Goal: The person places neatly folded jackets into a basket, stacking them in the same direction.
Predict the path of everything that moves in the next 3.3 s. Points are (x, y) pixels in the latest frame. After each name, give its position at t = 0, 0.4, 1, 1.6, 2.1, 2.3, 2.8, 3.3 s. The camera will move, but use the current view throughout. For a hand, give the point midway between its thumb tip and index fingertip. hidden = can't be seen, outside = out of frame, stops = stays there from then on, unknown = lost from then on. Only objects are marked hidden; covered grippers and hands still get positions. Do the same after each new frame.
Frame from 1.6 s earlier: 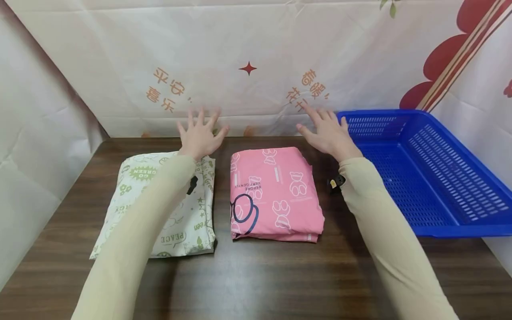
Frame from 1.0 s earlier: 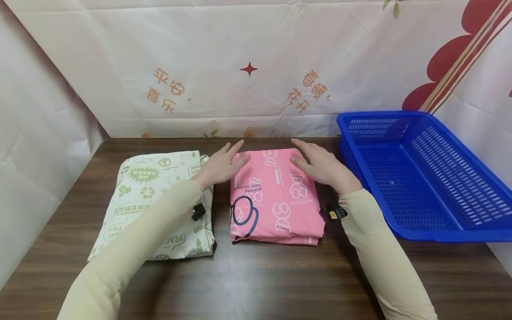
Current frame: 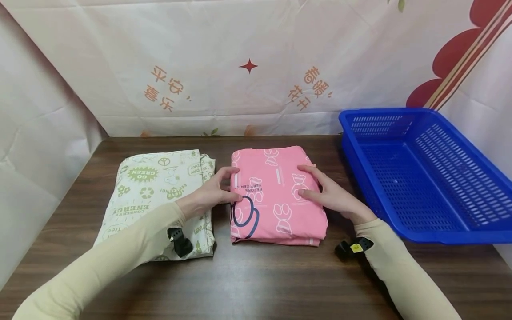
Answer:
folded pink jacket: (276, 195) (278, 194) (272, 193) (271, 190) (286, 185) (293, 183) (324, 162) (371, 150)
left hand: (249, 183) (251, 183) (245, 183) (240, 176) (252, 171) (256, 168) (281, 148) (330, 137)
right hand: (307, 178) (308, 178) (307, 179) (307, 176) (323, 169) (330, 164) (362, 145) (405, 135)

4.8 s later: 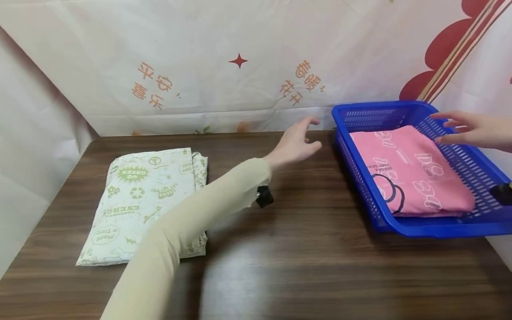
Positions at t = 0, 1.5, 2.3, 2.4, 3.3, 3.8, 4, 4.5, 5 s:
left hand: (328, 132) (258, 152) (233, 140) (228, 141) (194, 161) (176, 166) (164, 166) (132, 173) (123, 187)

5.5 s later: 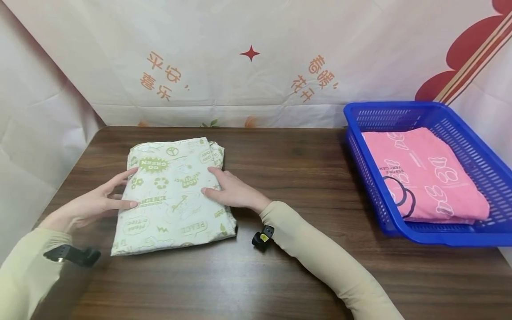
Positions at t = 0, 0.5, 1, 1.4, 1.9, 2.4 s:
folded white jacket with green print: (173, 195) (187, 191) (198, 190) (207, 184) (230, 172) (253, 168)
left hand: (143, 185) (158, 180) (166, 174) (175, 166) (191, 157) (214, 153)
right hand: (213, 177) (228, 172) (234, 173) (240, 170) (264, 156) (288, 149)

